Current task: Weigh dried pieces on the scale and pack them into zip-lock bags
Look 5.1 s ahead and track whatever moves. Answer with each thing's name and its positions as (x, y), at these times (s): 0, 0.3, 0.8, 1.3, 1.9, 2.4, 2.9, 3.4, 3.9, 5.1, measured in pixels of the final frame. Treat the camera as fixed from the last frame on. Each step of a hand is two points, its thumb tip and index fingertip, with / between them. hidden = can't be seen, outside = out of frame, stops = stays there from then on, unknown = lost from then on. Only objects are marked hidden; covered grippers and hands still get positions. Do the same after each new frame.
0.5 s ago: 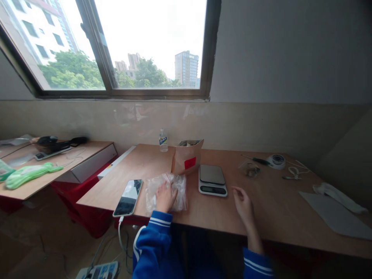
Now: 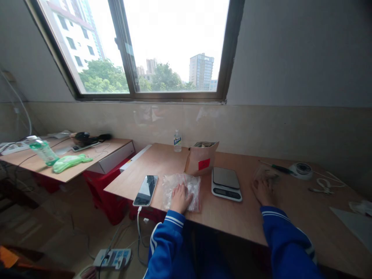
clear zip-lock bag with red seal: (266, 177) (270, 193) (263, 203) (216, 227) (207, 201) (206, 204) (224, 206) (228, 207) (210, 200) (189, 182)
left hand: (192, 193)/(188, 187) (191, 186)/(187, 190) (219, 208)/(225, 210) (205, 201)/(209, 228) (205, 200)/(212, 206) (207, 203)/(211, 211) (205, 207)/(204, 218) (204, 200)/(209, 200) (197, 193)/(200, 188) (188, 178)/(192, 174)
right hand: (251, 182)/(254, 180) (256, 199)/(265, 198) (263, 196)/(262, 199) (208, 221)/(208, 227) (207, 209)/(208, 207) (208, 205)/(209, 213) (234, 196)/(236, 201) (245, 197)/(243, 199) (230, 197)/(223, 193) (188, 181)/(186, 172)

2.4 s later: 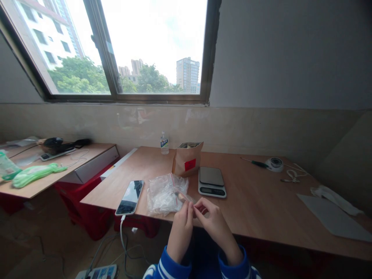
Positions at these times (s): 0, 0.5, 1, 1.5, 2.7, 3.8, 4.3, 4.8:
clear zip-lock bag with red seal: (187, 205) (205, 205) (209, 205) (193, 201) (175, 184) stops
bunch of brown dried pieces: hidden hidden hidden hidden hidden (179, 182) (179, 180) (186, 138)
left hand: (193, 204)/(197, 211) (191, 208)/(191, 219) (190, 201)/(195, 201) (184, 195)/(187, 190) (176, 181)/(179, 176) (173, 179)/(180, 177) (173, 179)/(179, 176) (172, 179)/(173, 175)
right hand: (194, 205)/(195, 213) (218, 194)/(220, 199) (227, 194)/(226, 196) (213, 195)/(208, 192) (175, 183)/(173, 175) (178, 185)/(181, 181) (179, 183)/(178, 174) (184, 141)/(185, 134)

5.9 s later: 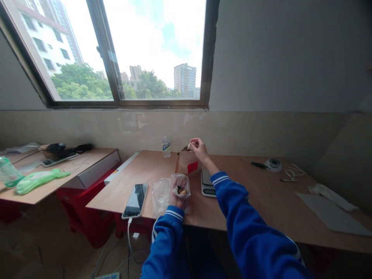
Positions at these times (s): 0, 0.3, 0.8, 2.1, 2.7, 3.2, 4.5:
bunch of brown dried pieces: (181, 191) (181, 190) (181, 190) hidden hidden (181, 192) (193, 142)
right hand: (192, 143)/(191, 141) (189, 148)/(186, 150) (188, 152)/(186, 152) unknown

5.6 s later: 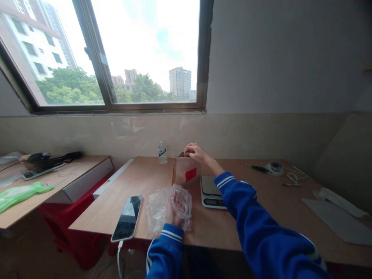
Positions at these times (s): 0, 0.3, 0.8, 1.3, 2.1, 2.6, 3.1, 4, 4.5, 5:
clear zip-lock bag with red seal: (181, 202) (181, 202) (193, 200) (212, 209) (224, 206) (214, 228) (216, 230) (177, 210) stops
right hand: (192, 155)/(186, 155) (194, 154)/(187, 151) (191, 208)/(200, 191) (220, 205)/(217, 203) (233, 204)/(229, 204) (225, 202)/(220, 203) (235, 203)/(226, 208) (234, 207)/(230, 204) (229, 210)/(224, 200) (227, 211)/(223, 200)

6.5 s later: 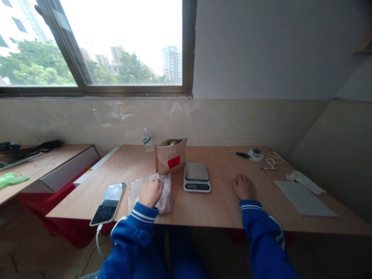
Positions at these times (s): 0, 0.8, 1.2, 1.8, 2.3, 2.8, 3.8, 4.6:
bunch of brown dried pieces: hidden hidden hidden hidden (171, 143) (174, 138) (195, 166) (198, 170)
left hand: (162, 181)/(161, 184) (176, 142)/(179, 146) (178, 146)/(180, 146) (175, 146)/(172, 147) (170, 141)/(171, 142) (173, 137)/(171, 138) (195, 164)/(194, 164) (187, 148)/(189, 145)

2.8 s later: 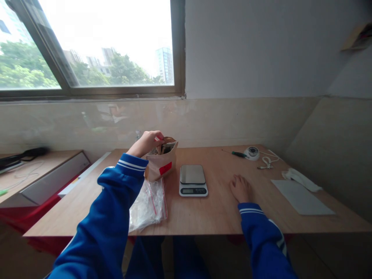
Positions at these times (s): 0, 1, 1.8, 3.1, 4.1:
bunch of brown dried pieces: (166, 141) (190, 170) (194, 173) stops
left hand: (165, 140)/(163, 141) (190, 167)/(190, 167) (180, 151)/(183, 148) (160, 153)/(164, 153) unknown

